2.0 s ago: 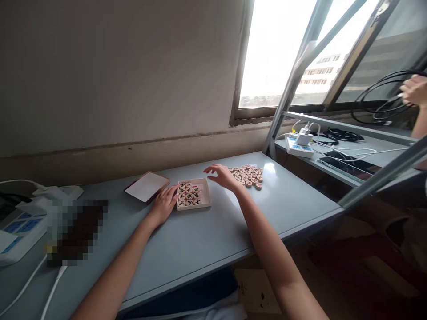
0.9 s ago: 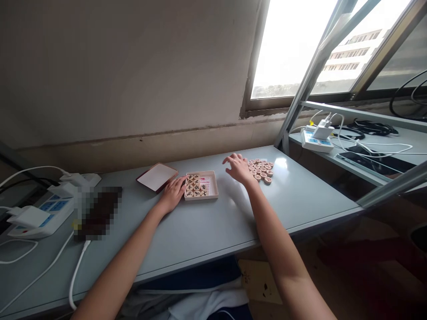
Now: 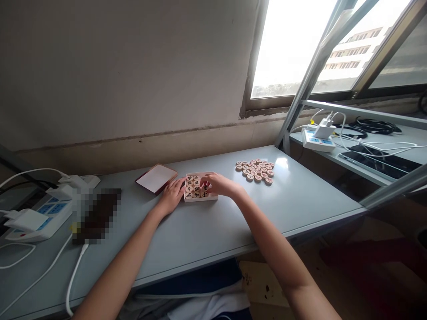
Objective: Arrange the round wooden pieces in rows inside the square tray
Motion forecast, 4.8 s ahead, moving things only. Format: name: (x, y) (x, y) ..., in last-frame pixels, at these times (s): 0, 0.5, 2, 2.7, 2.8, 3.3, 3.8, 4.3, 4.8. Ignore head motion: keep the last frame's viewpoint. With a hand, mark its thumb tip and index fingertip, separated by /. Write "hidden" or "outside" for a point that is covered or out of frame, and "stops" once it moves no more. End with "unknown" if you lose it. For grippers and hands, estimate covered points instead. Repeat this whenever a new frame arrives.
round wooden piece: (206, 189) (238, 173) hidden hidden hidden hidden hidden hidden hidden
round wooden piece: hidden (197, 195) (219, 177) hidden hidden hidden hidden hidden hidden
round wooden piece: hidden hidden (195, 179) (195, 179) (195, 179) (198, 178) (234, 163) hidden hidden
round wooden piece: hidden hidden hidden hidden hidden hidden (196, 188) (196, 187) (205, 175)
right hand: (209, 190)/(202, 189) (240, 172)/(237, 173) (219, 182)/(218, 179) (231, 172)/(227, 171) (216, 175)/(211, 172) (200, 180)/(198, 176) (232, 163)/(232, 163) (201, 188)/(195, 182) (205, 176)/(205, 172)

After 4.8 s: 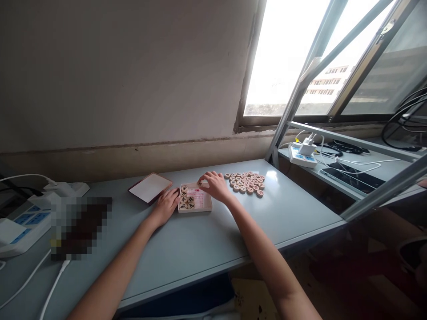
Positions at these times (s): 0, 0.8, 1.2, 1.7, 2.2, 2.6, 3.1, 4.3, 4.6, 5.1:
round wooden piece: (191, 200) (191, 197) (220, 182) hidden hidden hidden hidden hidden hidden hidden
round wooden piece: hidden hidden hidden hidden (191, 206) (191, 206) (191, 206) (228, 184) hidden hidden
right hand: (200, 186)/(200, 183) (192, 201)/(190, 197) (219, 183)/(217, 182) (199, 192)/(199, 191) (215, 180)/(211, 179) (218, 187)/(220, 185) (227, 184)/(224, 183) (229, 189)/(226, 186) (198, 190)/(192, 184) (185, 196)/(182, 192)

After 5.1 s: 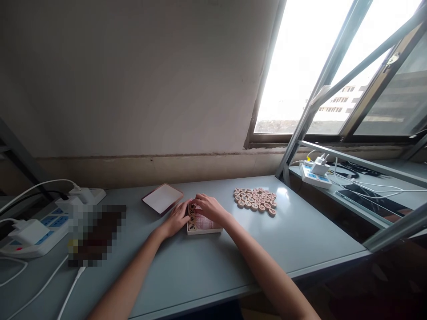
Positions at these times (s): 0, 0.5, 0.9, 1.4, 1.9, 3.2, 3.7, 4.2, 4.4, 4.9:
round wooden piece: (192, 206) (217, 190) (232, 192) hidden hidden hidden hidden hidden hidden hidden
round wooden piece: hidden (191, 213) (191, 213) (191, 211) (225, 194) hidden hidden hidden hidden hidden
round wooden piece: hidden hidden hidden hidden (191, 220) (206, 202) (228, 195) hidden hidden hidden
round wooden piece: hidden (191, 227) (191, 227) (191, 227) (191, 227) (191, 227) (191, 227) (190, 224) (191, 223) (230, 200)
left hand: (186, 216)/(191, 200) (187, 216)/(192, 201) (193, 218)/(191, 200) stops
right hand: (195, 210)/(192, 205) (214, 193)/(215, 191) (233, 189)/(232, 190) (193, 217)/(190, 210) (223, 193)/(225, 193) (206, 208)/(205, 203) (228, 199)/(226, 195) (189, 230)/(187, 221) (191, 229)/(191, 223) (228, 204)/(229, 202)

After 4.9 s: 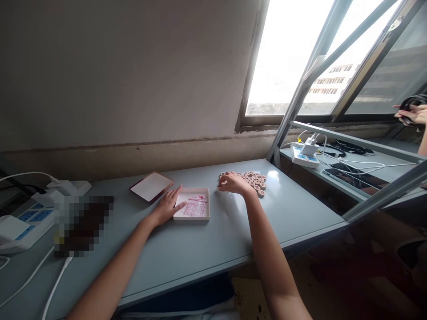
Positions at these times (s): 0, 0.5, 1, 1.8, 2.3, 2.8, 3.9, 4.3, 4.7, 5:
square white tray: (191, 204) (191, 204) (191, 204) (184, 199) stops
folded red-printed sheet: (195, 206) (195, 206) (189, 206) (219, 200) (217, 200) (217, 200) (217, 200) (215, 205) stops
left hand: (185, 202)/(183, 186) (180, 196)/(182, 187) (174, 195)/(179, 186) (169, 193)/(174, 185) (170, 189)/(175, 183) (170, 189)/(175, 184) (172, 190)/(176, 185) stops
right hand: (219, 188)/(220, 186) (225, 187)/(222, 187) (190, 204)/(186, 196) (218, 194)/(214, 192) (212, 187)/(210, 183) (223, 195)/(223, 189) (224, 185)/(223, 184) (217, 199)/(214, 196) (217, 195)/(217, 194) (217, 193)/(213, 194)

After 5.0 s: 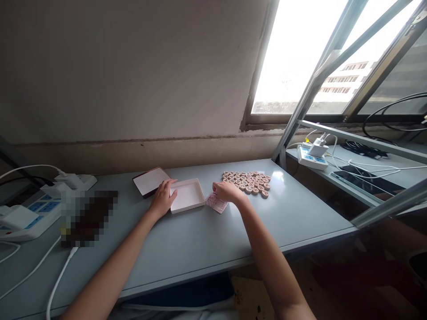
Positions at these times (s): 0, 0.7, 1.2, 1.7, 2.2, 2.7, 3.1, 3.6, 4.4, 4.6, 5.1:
square white tray: (187, 196) (192, 205) stops
folded red-printed sheet: (218, 202) (190, 207) (189, 206) (188, 205) (186, 207) (185, 208) (185, 207) (184, 206) (178, 208) stops
round wooden piece: hidden hidden hidden hidden hidden hidden hidden hidden (228, 189) (222, 186) (191, 193)
left hand: (176, 189)/(178, 181) (188, 194)/(187, 195) (188, 197)/(188, 196) (185, 194)/(186, 198) (184, 193)/(184, 195) (186, 203)/(184, 202) (187, 205)/(183, 205) (186, 204)/(185, 200) (184, 205)/(187, 198) stops
right hand: (219, 192)/(215, 192) (189, 200)/(183, 195) (196, 197)/(187, 192) (194, 198)/(191, 193) (194, 201)/(187, 200) (193, 201)/(187, 201) (193, 202)/(189, 202) (195, 203)/(189, 201) (229, 191)/(230, 187) (220, 187)/(224, 187) (190, 196)/(191, 192)

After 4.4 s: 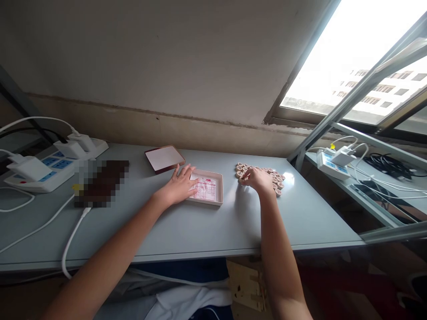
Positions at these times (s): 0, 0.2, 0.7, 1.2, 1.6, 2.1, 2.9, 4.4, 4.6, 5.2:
round wooden piece: (241, 180) (237, 177) (203, 177) (202, 178) (201, 178) (199, 176) (195, 175) stops
left hand: (197, 188)/(199, 182) (197, 189)/(200, 180) (197, 189)/(201, 179) (207, 191)/(204, 189) (208, 207)/(209, 200) (206, 204)/(207, 201) (205, 194)/(204, 197) (197, 175)/(200, 167) stops
right hand: (243, 182)/(244, 179) (235, 178)/(238, 178) (203, 180)/(204, 176) (203, 180)/(205, 178) (203, 180)/(204, 176) (202, 177)/(202, 178) (215, 171)/(212, 172) (204, 177)/(206, 177) (211, 173)/(211, 175) (235, 171)/(236, 172)

